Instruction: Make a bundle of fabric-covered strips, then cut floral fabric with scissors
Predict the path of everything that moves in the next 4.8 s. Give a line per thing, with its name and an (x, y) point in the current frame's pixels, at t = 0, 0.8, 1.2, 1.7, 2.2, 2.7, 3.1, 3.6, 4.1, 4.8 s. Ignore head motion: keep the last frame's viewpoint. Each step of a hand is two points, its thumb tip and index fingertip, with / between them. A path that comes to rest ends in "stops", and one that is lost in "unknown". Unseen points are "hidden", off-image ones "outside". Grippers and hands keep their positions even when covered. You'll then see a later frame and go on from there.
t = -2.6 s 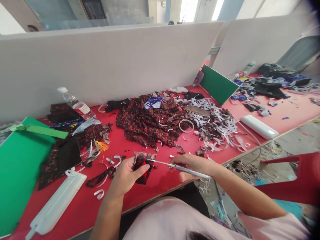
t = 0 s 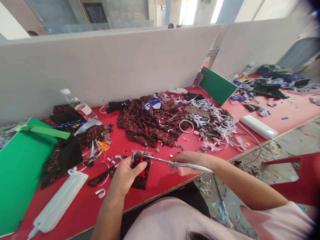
left hand: (147, 161)/(146, 159) (148, 161)/(149, 155) (147, 161)/(147, 155) (145, 160)/(146, 153) (144, 159)/(146, 152) (145, 160)/(146, 152) (146, 161)/(147, 152) (147, 161)/(148, 159) (147, 161)/(148, 158) (148, 162)/(148, 161)
right hand: (179, 173)/(174, 172) (173, 174)/(172, 171) (173, 172)/(173, 171) (173, 169)/(173, 173) (174, 169)/(172, 172) (175, 170)/(175, 173) (174, 170)/(175, 174) (172, 170)/(172, 174) (169, 171)/(171, 173) (170, 172)/(172, 174)

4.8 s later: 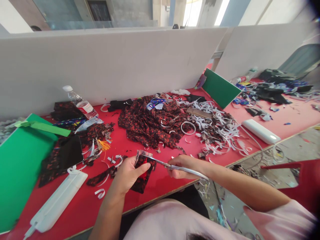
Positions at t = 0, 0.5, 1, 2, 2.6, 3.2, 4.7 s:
floral fabric-covered strip with red tassel: (143, 173) (144, 174) (148, 174) (147, 176) (147, 176) (149, 177) (149, 180)
left hand: (150, 164)/(150, 162) (152, 165)/(150, 165) (152, 164)/(153, 161) (148, 164)/(152, 160) (147, 164)/(152, 159) (149, 163)/(154, 163) (153, 164)/(155, 169)
right hand: (173, 175)/(174, 177) (171, 176)/(172, 177) (169, 174)/(175, 175) (177, 174)/(178, 177) (177, 176)/(181, 178) (176, 175)/(177, 177) (171, 175)/(174, 176)

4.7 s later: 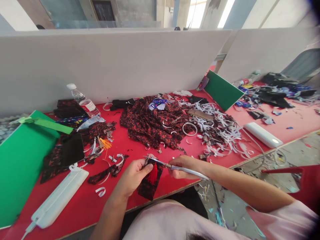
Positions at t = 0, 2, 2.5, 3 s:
large scissors with white handles: (174, 167) hidden (172, 166) (176, 154)
floral fabric-covered strip with red tassel: (150, 179) (150, 182) (151, 183) (145, 172)
left hand: (155, 164)/(157, 168) (156, 165)/(161, 167) (157, 166)/(161, 168) (147, 159)/(150, 159)

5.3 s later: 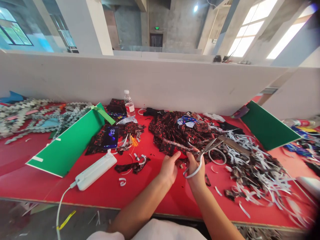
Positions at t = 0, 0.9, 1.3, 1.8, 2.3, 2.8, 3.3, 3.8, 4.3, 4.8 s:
large scissors with white handles: (193, 153) (203, 167) (208, 188) (204, 182) (202, 182) (202, 181) (202, 184) stops
floral fabric-covered strip with red tassel: (179, 162) (167, 149) (168, 149) (168, 151) (170, 153) (170, 153) (170, 155) stops
left hand: (180, 151)/(181, 154) (173, 153)/(170, 150) (176, 154)/(172, 150) (178, 159)/(174, 154) (181, 161)/(176, 156) (181, 161)/(175, 157) (180, 162)/(175, 158) (182, 164)/(176, 159) stops
right hand: (188, 153)/(192, 148) (202, 167)/(192, 168) (205, 192)/(199, 194) (206, 185)/(194, 187) (201, 183)/(192, 187) (201, 183)/(195, 191) (199, 185)/(194, 191) (203, 190)/(196, 194) (204, 191)/(196, 195) (204, 188)/(194, 193)

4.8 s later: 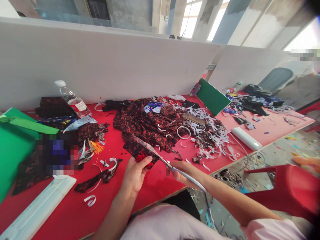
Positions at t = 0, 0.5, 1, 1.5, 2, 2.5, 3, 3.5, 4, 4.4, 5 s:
floral fabric-covered strip with red tassel: (141, 151) (141, 151) (142, 152) (140, 151) (140, 151) (139, 152) (142, 153) (144, 155) stops
right hand: (175, 172)/(169, 176) (174, 173)/(168, 177) (172, 174)/(168, 178) (173, 174)/(167, 177) (175, 175)/(168, 177) (174, 176)/(170, 180) (174, 176)/(169, 178) (171, 177)/(168, 178) (167, 179)/(171, 175) (165, 183)/(173, 173) (164, 183)/(174, 174)

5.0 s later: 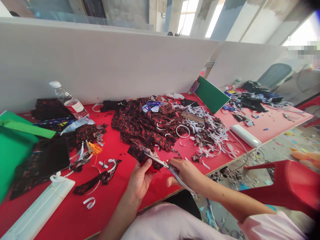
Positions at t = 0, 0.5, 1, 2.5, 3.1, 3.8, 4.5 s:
floral fabric-covered strip with red tassel: (144, 157) (143, 157) (144, 158) (146, 160) (146, 160) (147, 162) (149, 162)

